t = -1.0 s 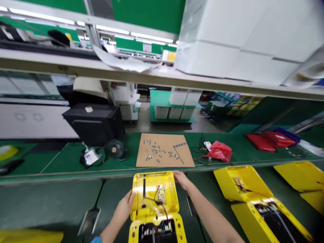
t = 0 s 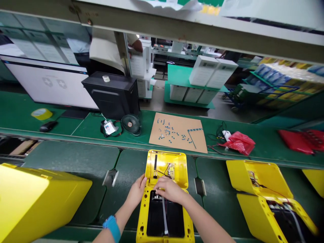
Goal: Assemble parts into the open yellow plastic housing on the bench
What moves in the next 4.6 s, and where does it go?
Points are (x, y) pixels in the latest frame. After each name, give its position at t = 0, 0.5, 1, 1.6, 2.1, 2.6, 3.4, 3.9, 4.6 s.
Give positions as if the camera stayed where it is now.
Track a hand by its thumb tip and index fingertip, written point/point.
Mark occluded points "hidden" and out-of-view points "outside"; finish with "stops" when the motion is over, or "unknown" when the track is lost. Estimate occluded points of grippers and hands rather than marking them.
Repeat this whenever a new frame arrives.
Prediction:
yellow plastic housing with hinged lid: (166, 194) (166, 200) (165, 201) (165, 203) (165, 201) (165, 202) (162, 203) (163, 203) (158, 204)
left hand: (146, 178)/(147, 175) (143, 195)/(143, 189) (148, 198)/(151, 197) (148, 199)/(150, 194) (146, 204)/(142, 190) (146, 204)/(142, 190) (145, 205)/(142, 190) stops
right hand: (156, 192)/(153, 190) (150, 200)/(150, 198) (151, 201)/(151, 200) (154, 196)/(154, 196) (153, 196)/(156, 195) (151, 197)/(154, 195) (151, 196)/(154, 195) (150, 197)/(153, 195) (149, 198)/(151, 195)

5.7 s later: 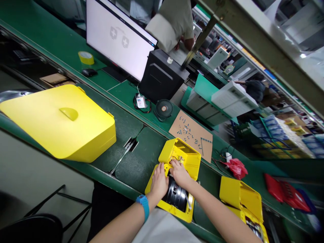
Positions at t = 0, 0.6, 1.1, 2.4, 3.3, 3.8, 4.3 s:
yellow plastic housing with hinged lid: (176, 179) (175, 180) (176, 180) (176, 180) (176, 172) stops
small teal circuit board: hidden hidden hidden hidden hidden (205, 146) (205, 177)
right hand: (170, 172)/(171, 172) (172, 171)/(172, 172) (171, 172)/(172, 173) (181, 171)/(175, 170) (207, 155)/(205, 154) (206, 148)/(205, 147) (207, 182)/(205, 182)

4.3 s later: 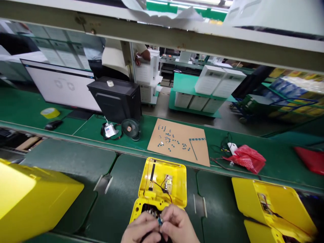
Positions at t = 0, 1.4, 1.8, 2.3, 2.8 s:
small teal circuit board: (160, 221) (139, 234) (140, 233) (141, 232) (141, 228)
left hand: (156, 237)/(163, 225) (136, 238)/(140, 233) (137, 238)/(142, 232) (138, 236)/(142, 228) (138, 235)/(142, 227)
right hand: (160, 231)/(163, 228) (143, 237)/(140, 242) (144, 237)/(144, 242) (146, 236)/(144, 242) (146, 232)/(145, 237)

